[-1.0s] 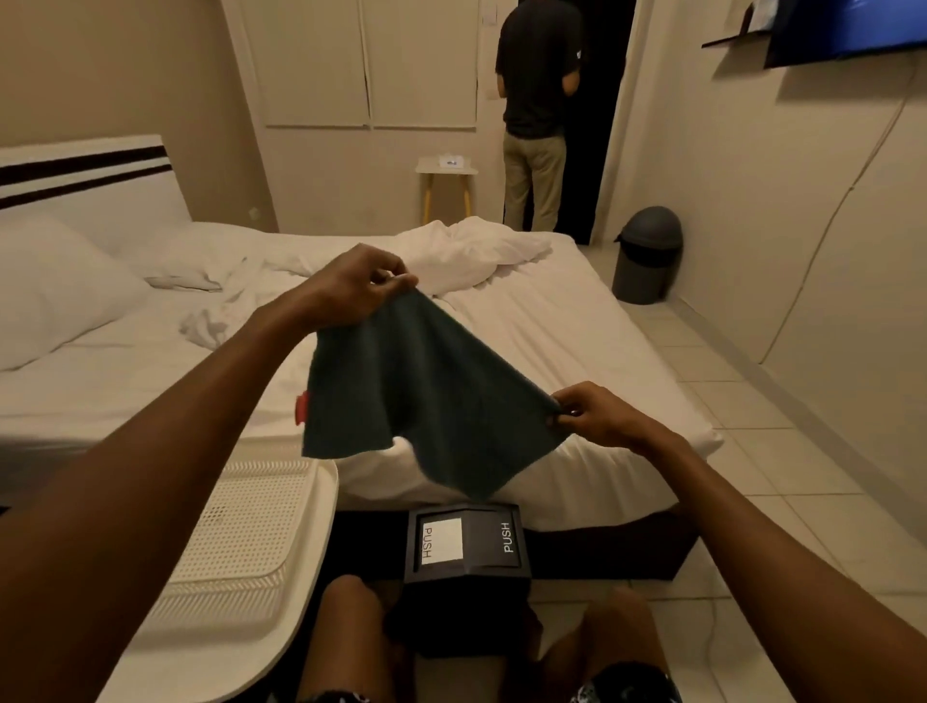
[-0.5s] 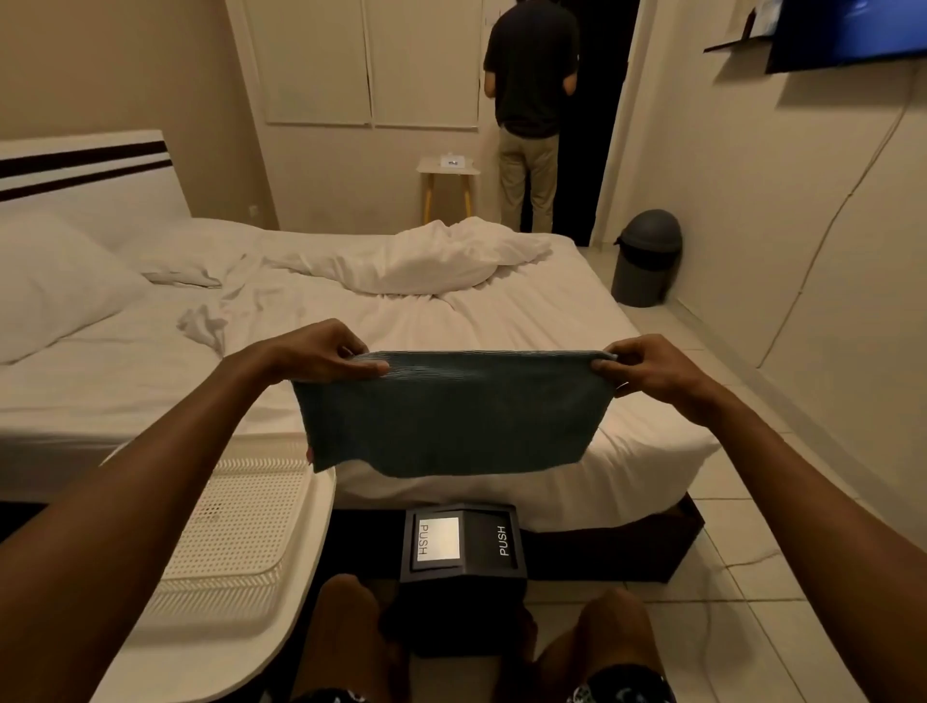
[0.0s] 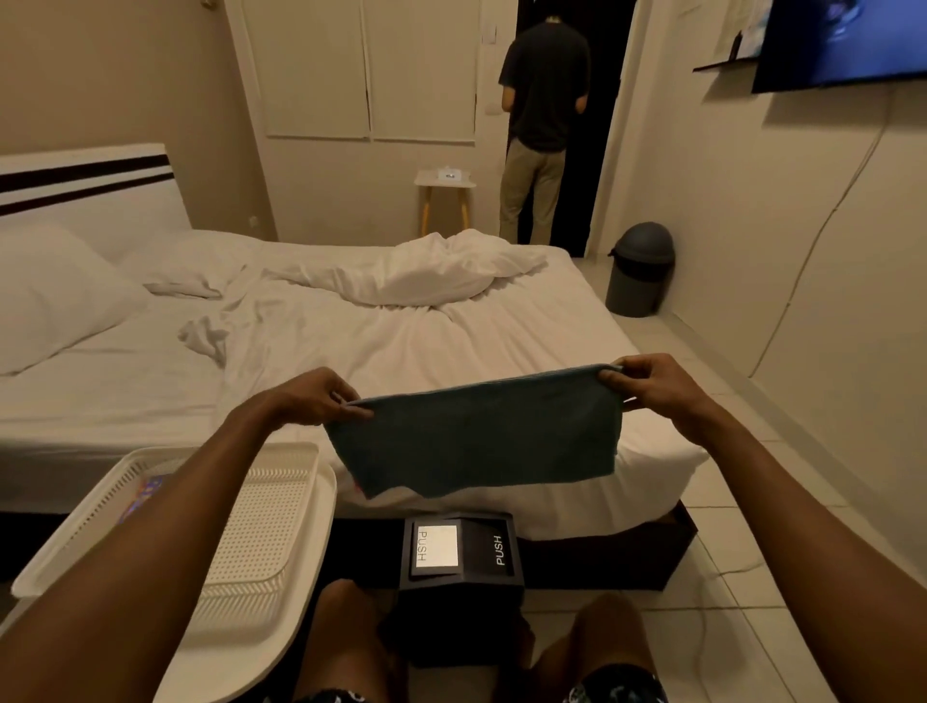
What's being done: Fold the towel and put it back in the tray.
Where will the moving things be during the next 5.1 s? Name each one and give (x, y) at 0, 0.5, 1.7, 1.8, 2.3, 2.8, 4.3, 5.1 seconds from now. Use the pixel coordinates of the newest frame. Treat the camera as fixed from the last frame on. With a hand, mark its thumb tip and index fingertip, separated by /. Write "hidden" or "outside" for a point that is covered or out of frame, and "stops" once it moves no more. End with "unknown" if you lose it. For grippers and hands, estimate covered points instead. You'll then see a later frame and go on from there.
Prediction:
teal towel: (482, 432) (493, 470) (498, 500) (500, 503) (499, 500) (498, 500) (532, 483) (376, 418)
left hand: (370, 411)/(365, 421) (426, 386)/(408, 401) (464, 435)/(478, 440) (458, 430)/(477, 443) (421, 380)/(486, 448) (450, 466)/(467, 444) (466, 468)/(455, 452) (299, 367)/(285, 356)
right hand: (602, 369)/(596, 376) (575, 375)/(580, 379) (488, 437)/(481, 429) (487, 440)/(482, 433) (494, 447)/(492, 435) (515, 417)/(505, 419) (565, 399)/(550, 400) (439, 365)/(432, 363)

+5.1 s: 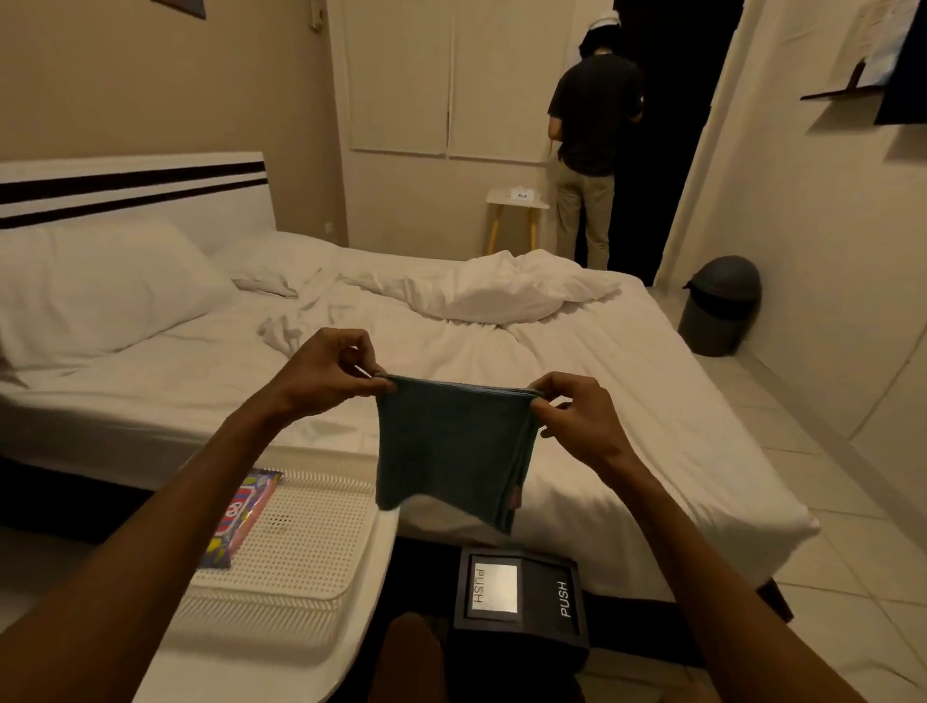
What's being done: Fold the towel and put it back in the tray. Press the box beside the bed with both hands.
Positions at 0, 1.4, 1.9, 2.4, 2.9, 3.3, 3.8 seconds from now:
teal towel: (453, 445) (303, 537) (307, 541) (286, 544) stops
left hand: (389, 385)/(377, 372) (208, 583)/(233, 573) (248, 581)/(245, 592) (398, 483)/(395, 488) (505, 604)/(487, 564) (507, 610)/(484, 569) (508, 612)/(481, 569)
right hand: (532, 398)/(525, 396) (340, 576)/(330, 570) (336, 579)/(336, 588) (477, 521)/(474, 519) (559, 600)/(578, 572) (542, 611)/(566, 577) (538, 619)/(562, 585)

